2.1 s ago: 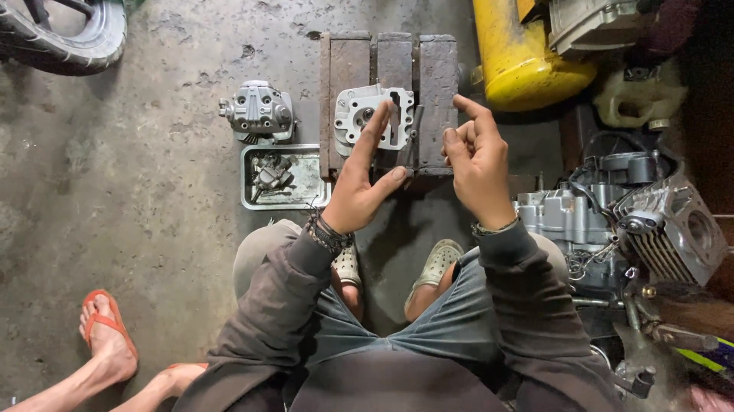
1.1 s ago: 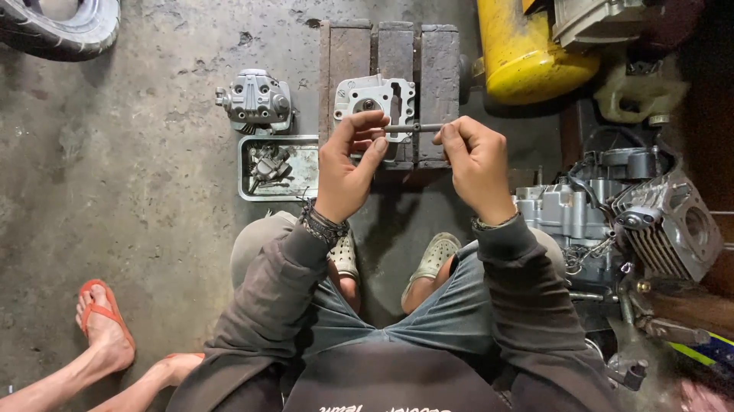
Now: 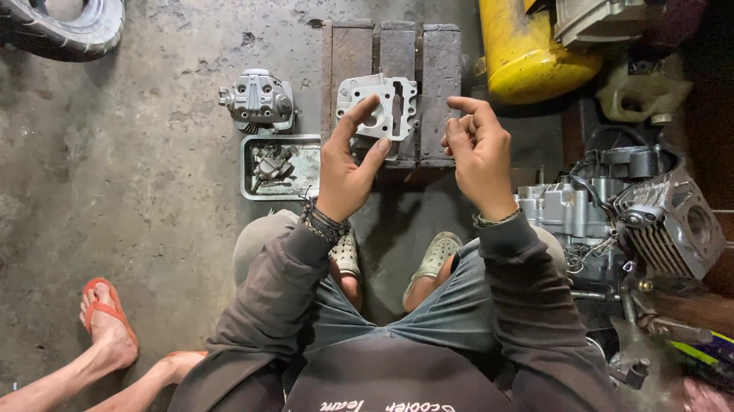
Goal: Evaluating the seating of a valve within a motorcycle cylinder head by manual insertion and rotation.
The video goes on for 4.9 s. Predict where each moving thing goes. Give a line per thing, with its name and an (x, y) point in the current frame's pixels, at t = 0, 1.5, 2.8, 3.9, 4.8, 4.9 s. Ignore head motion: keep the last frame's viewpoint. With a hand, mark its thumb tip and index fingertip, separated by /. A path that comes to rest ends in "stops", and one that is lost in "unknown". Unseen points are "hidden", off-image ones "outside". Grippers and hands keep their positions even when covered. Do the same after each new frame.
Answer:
left hand: (388, 138)/(373, 96) (396, 143)/(393, 109) (395, 143)/(385, 107) (407, 156)/(402, 113) (403, 149)/(396, 118) (405, 152)/(396, 117)
right hand: (456, 118)/(450, 103) (442, 122)/(432, 131) (442, 124)/(436, 143) (431, 134)/(424, 126) (433, 132)/(427, 124) (434, 132)/(429, 123)

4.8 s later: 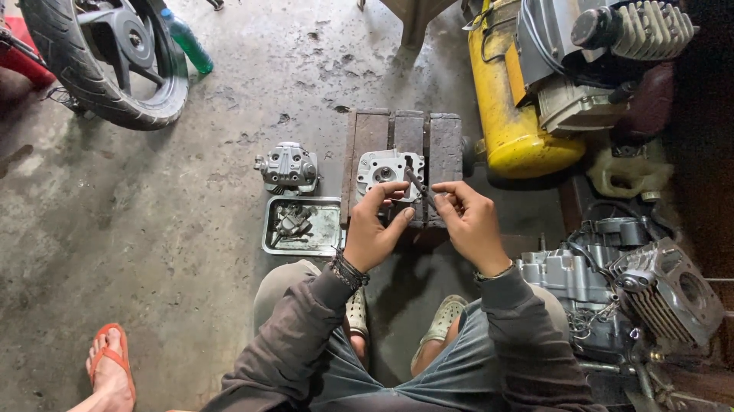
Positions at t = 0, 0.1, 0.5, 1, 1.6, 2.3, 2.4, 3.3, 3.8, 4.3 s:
right hand: (438, 196)/(434, 189) (439, 196)/(434, 188) (446, 192)/(442, 199) (446, 193)/(442, 204) (445, 192)/(440, 206) (454, 186)/(451, 187) (448, 189)/(443, 200) (452, 189)/(446, 212) (456, 190)/(448, 198) (467, 183)/(460, 204)

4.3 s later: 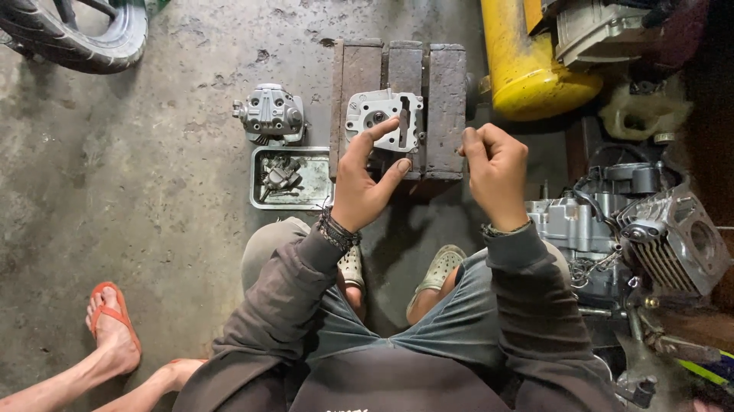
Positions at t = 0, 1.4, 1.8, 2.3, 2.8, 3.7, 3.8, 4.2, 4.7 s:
right hand: (471, 128)/(462, 152) (460, 134)/(476, 101) (454, 135)/(443, 153) (457, 136)/(454, 133) (450, 137)/(444, 159) (451, 137)/(450, 162) (447, 139)/(446, 160) (443, 142)/(439, 137) (440, 144)/(436, 133)

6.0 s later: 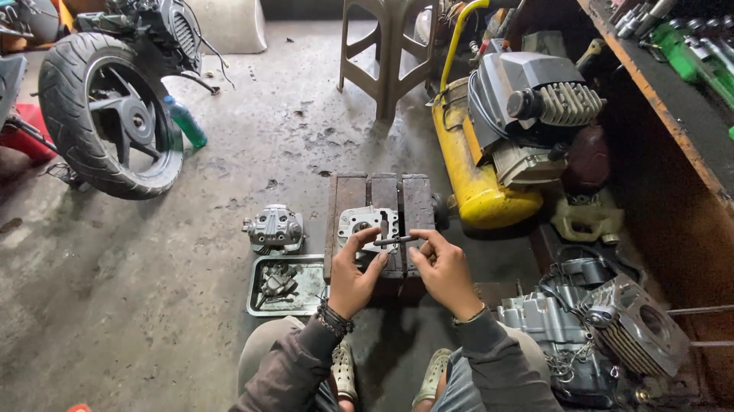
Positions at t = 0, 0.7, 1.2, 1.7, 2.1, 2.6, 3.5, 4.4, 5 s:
left hand: (388, 254)/(379, 227) (386, 253)/(380, 229) (384, 255)/(376, 230) (383, 253)/(374, 229) (385, 255)/(377, 231) (385, 254)/(377, 231) (386, 255)/(378, 231) (387, 254)/(379, 231) (396, 269)/(388, 231)
right hand: (413, 250)/(411, 236) (417, 245)/(410, 251) (430, 238)/(428, 253) (425, 239)/(423, 260) (419, 241)/(413, 253) (421, 244)/(419, 237) (417, 248)/(418, 217) (411, 252)/(406, 230) (414, 249)/(413, 225)

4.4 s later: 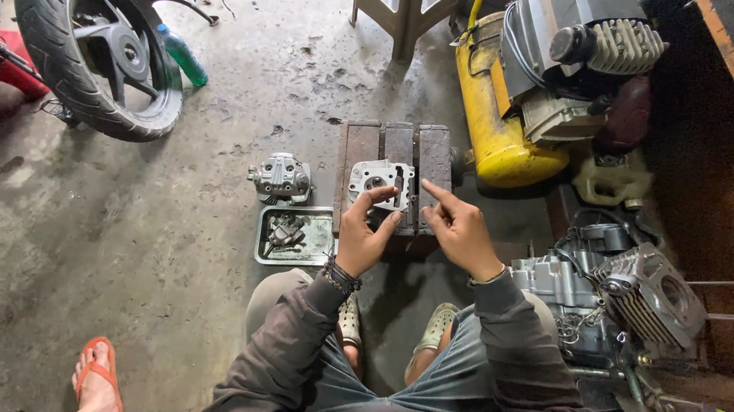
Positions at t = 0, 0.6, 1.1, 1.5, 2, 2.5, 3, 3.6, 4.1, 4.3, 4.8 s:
dark metal T-handle tool: (412, 203) (413, 204) (410, 201) (412, 200) (411, 200) (410, 201) (415, 192) (414, 192) (415, 181) stops
left hand: (401, 212)/(394, 187) (410, 227)/(403, 187) (396, 221)/(398, 189) (389, 206)/(384, 186) (385, 202)/(381, 187) (390, 213)/(381, 183) (390, 216)/(370, 166) (393, 226)/(391, 156) (385, 218)/(386, 155) stops
right hand: (427, 210)/(423, 186) (430, 207)/(431, 181) (436, 202)/(438, 179) (433, 204)/(440, 178) (435, 200)/(437, 216) (431, 204)/(443, 216) (422, 193)/(424, 191) (413, 197)/(411, 184) (411, 185)/(408, 178) stops

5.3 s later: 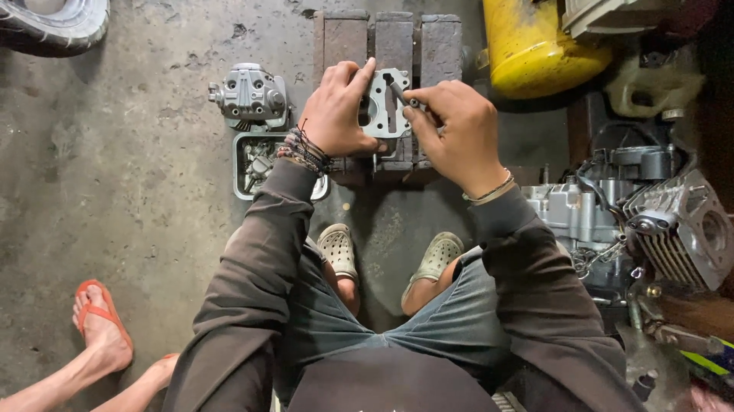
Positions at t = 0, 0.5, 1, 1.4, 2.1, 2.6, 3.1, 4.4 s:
left hand: (379, 145)/(371, 57) (382, 146)/(371, 58) (383, 141)/(373, 56) (382, 120)/(375, 55) (415, 141)/(418, 88) (382, 125)/(383, 87) (377, 110)/(382, 103) (379, 121)/(376, 110)
right hand: (405, 105)/(406, 97) (411, 109)/(411, 100) (413, 110)/(411, 100) (433, 103)/(431, 85) (422, 117)/(420, 116) (432, 104)/(429, 90) (432, 107)/(428, 102) (432, 107)/(434, 105)

